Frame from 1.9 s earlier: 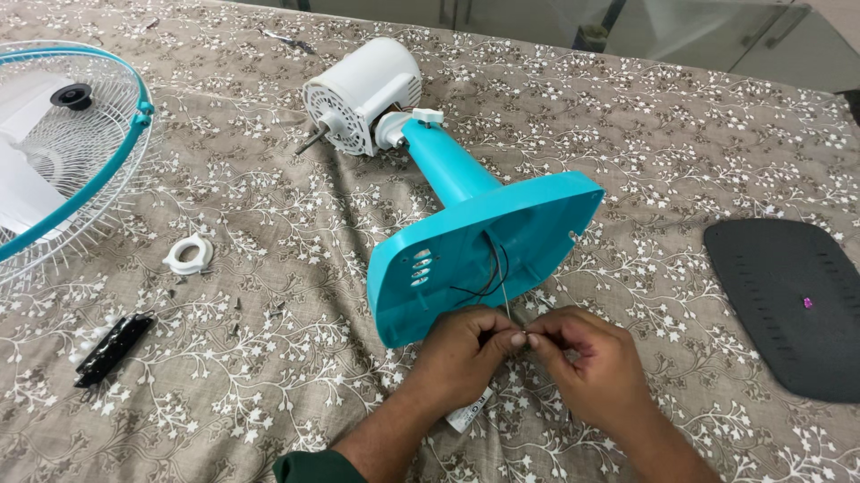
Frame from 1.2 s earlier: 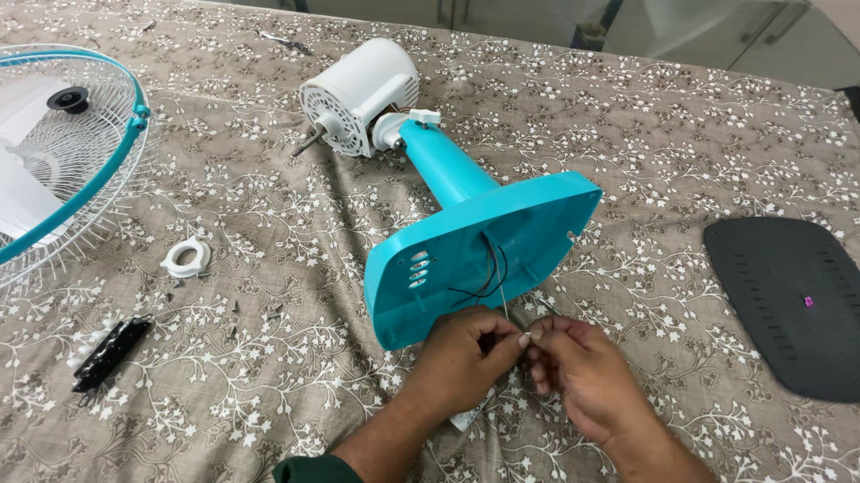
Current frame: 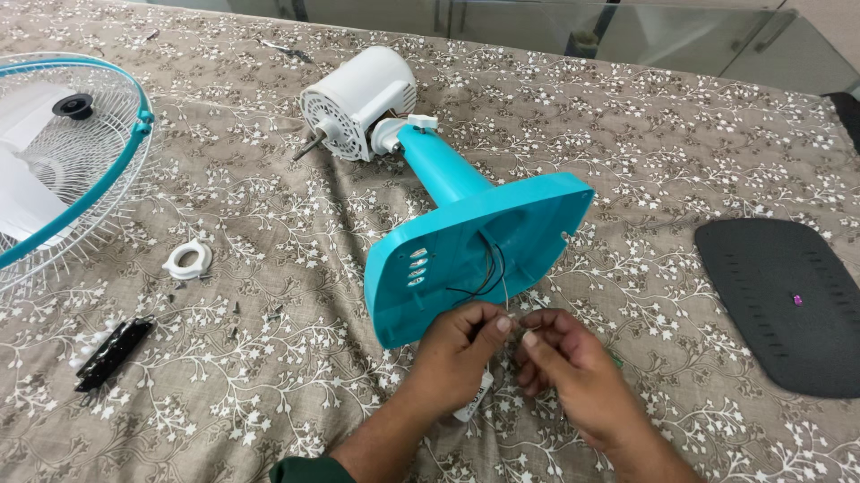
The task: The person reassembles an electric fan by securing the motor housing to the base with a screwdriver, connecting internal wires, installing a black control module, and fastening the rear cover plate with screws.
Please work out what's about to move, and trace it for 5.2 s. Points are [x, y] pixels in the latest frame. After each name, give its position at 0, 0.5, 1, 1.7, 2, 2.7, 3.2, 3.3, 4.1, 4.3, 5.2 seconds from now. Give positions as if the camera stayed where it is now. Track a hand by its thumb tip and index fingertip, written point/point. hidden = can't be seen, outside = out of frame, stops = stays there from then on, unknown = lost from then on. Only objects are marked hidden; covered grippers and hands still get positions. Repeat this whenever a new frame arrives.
white cylindrical capacitor: [474, 398] [526, 358] [529, 348] [546, 298] [538, 294] [509, 326] [497, 331] [494, 332] [522, 227] [511, 229] hidden
left hand: [507, 322]/[512, 331] [494, 309]/[496, 308] [477, 306]/[473, 303] [508, 251]/[516, 258] [507, 248]/[518, 262] [475, 280]/[489, 287] [471, 286]/[486, 288] [474, 287]/[487, 287] [480, 357]/[477, 342] [463, 377]/[460, 362] [132, 346]/[89, 323]
right hand: [529, 340]/[521, 333] [510, 366]/[505, 329] [547, 324]/[517, 274] [565, 257]/[535, 252] [536, 241]/[515, 252] [530, 253]/[547, 236] [489, 304]/[486, 279] [495, 295]/[492, 280] [567, 242]/[572, 246] [513, 238]/[514, 236] [489, 251]/[496, 237]

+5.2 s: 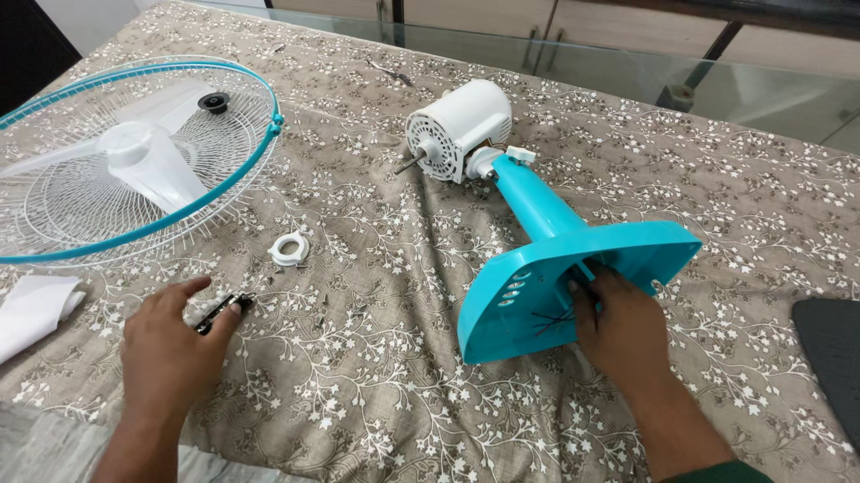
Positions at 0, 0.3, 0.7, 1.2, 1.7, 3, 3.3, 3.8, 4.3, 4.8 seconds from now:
black push-button switch module: [222, 314] [219, 321] [423, 367] [542, 348] [529, 303] [519, 307] [520, 305] [516, 304] [533, 307] [551, 333]
left hand: [235, 315]/[203, 288] [230, 334]/[205, 300] [418, 403]/[404, 353] [511, 397]/[461, 325] [512, 342]/[497, 283] [504, 332]/[492, 286] [505, 331]/[491, 290] [507, 329]/[493, 291] [482, 347]/[491, 293] [523, 372]/[500, 289]
right hand: [574, 287]/[582, 274] [588, 293]/[602, 278] [537, 381]/[535, 350] [546, 368]/[543, 336] [526, 319]/[539, 316] [520, 322]/[533, 309] [522, 319]/[532, 310] [520, 317]/[528, 306] [518, 328]/[546, 314] [521, 337]/[560, 322]

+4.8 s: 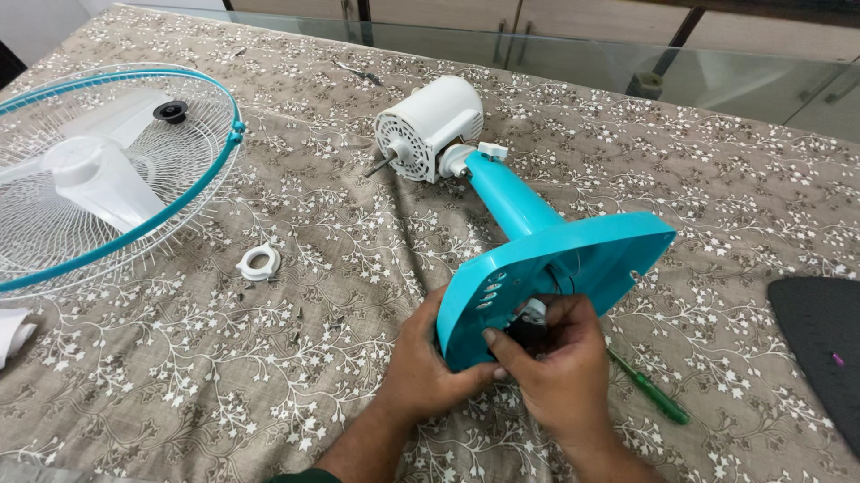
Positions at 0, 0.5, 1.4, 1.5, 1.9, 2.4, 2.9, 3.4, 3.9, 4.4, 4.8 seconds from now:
black push-button switch module: [527, 327] [528, 350] [499, 347] [508, 337] [495, 309] [495, 306] [494, 304] stops
left hand: [499, 370]/[472, 287] [496, 354]/[473, 298] [479, 331]/[463, 301] [479, 334]/[462, 300] [493, 349]/[467, 298] [481, 339]/[470, 300] [482, 337]/[468, 306] [467, 328]/[467, 305] [482, 339]/[473, 311] [484, 371]/[433, 275] [281, 343]/[267, 325]
right hand: [496, 334]/[535, 315] [538, 331]/[520, 329] [504, 365]/[506, 343] [515, 359]/[516, 335] [498, 334]/[506, 317] [504, 328]/[511, 302] [500, 325]/[505, 305] [501, 324]/[504, 297] [505, 316]/[510, 295] [524, 319]/[538, 324] [348, 456]/[360, 428]

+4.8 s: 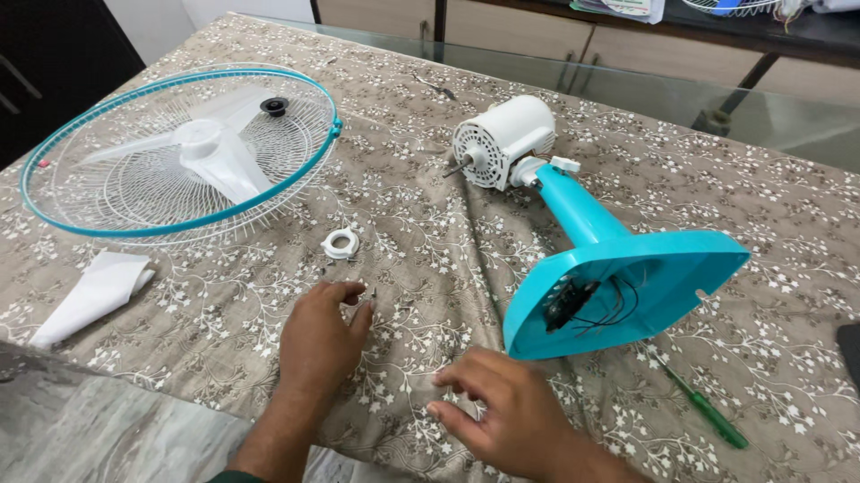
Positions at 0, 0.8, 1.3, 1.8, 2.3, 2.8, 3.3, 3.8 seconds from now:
small screw: hidden hidden hidden hidden [450, 367] [600, 296] [581, 288] hidden
left hand: [370, 308]/[358, 292] [347, 310]/[337, 291] [306, 272]/[305, 256] [313, 256]/[307, 253] [398, 274]/[406, 268] [580, 332]/[521, 239] [574, 302]/[540, 252] [571, 299]/[534, 281]
right hand: [433, 410]/[444, 388] [407, 302]/[393, 291] [408, 299]/[406, 274] [405, 294]/[411, 290] [458, 380]/[457, 360] [604, 310]/[608, 298] [586, 296]/[589, 282] [593, 289]/[606, 300]

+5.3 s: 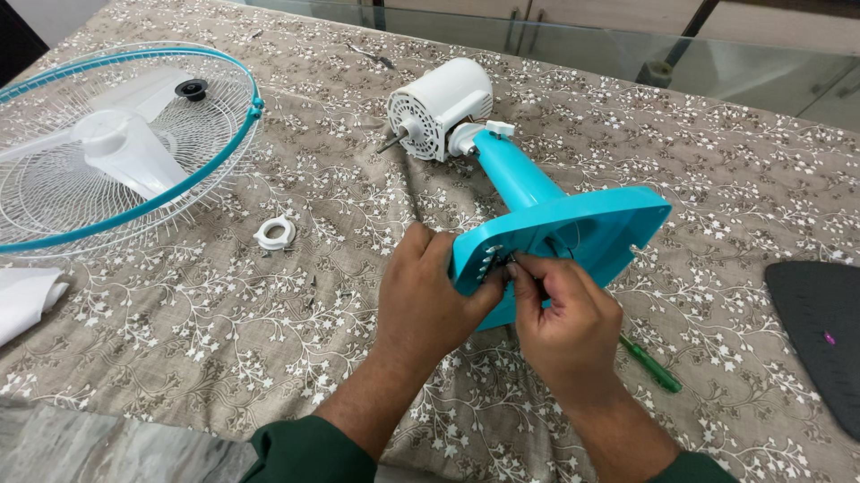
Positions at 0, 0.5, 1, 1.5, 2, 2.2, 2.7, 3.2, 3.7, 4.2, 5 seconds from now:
black push-button switch module: [499, 262] [498, 261] [498, 260] [500, 260] [501, 258] [498, 261] [497, 261] [503, 268] [509, 270] [501, 285] [499, 283]
green-handled screwdriver: [649, 364] [649, 364] [649, 364] [649, 364] [649, 364] [649, 364] [649, 364] [654, 345] [660, 325] [563, 300] [547, 284]
left hand: [499, 275]/[460, 261] [500, 274]/[462, 257] [496, 275]/[465, 257] [500, 276]/[465, 255] [498, 276]/[468, 248] [500, 272]/[469, 249] [497, 273]/[467, 249] [500, 277]/[458, 261] [505, 280]/[464, 247] stops
right hand: [514, 268]/[522, 262] [515, 260]/[531, 258] [511, 258]/[531, 261] [507, 267]/[532, 267] [513, 259]/[532, 265] [510, 260]/[526, 262] [510, 258]/[528, 259] [592, 324]/[622, 320] [662, 345]/[678, 336] [554, 325]/[567, 299] [551, 306]/[557, 296]

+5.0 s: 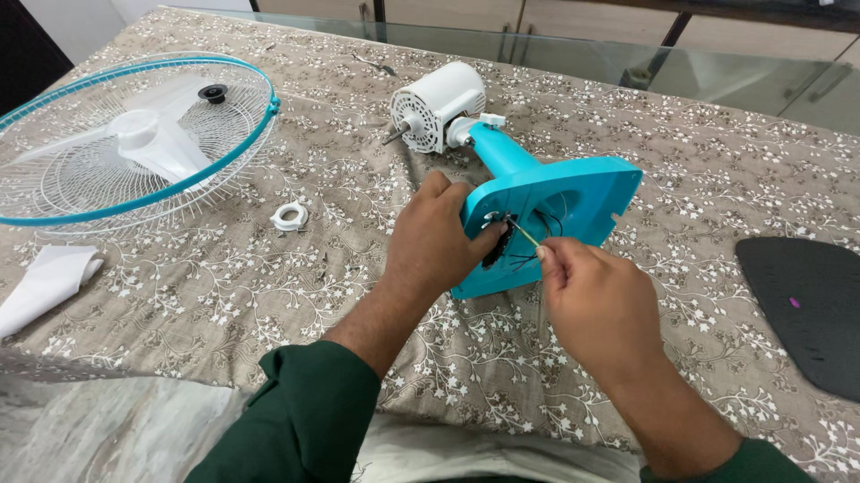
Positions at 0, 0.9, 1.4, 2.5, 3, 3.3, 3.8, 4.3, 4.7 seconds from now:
green-handled screwdriver: [540, 248] [548, 250] [550, 252] [534, 241] [534, 240] [535, 248] [566, 276] [527, 321] [535, 322]
left hand: [498, 232]/[468, 208] [498, 230]/[466, 211] [499, 232]/[470, 212] [501, 234]/[472, 207] [499, 235]/[470, 210] [500, 233]/[472, 208] [436, 229]/[440, 244] [478, 285]/[507, 295] [497, 294]/[532, 312]
right hand: [541, 254]/[547, 248] [537, 256]/[556, 254] [539, 254]/[560, 255] [538, 245]/[547, 260] [538, 244]/[548, 252] [535, 241]/[528, 260] [536, 284]/[547, 295] [498, 338]/[508, 311] [513, 338]/[519, 321]

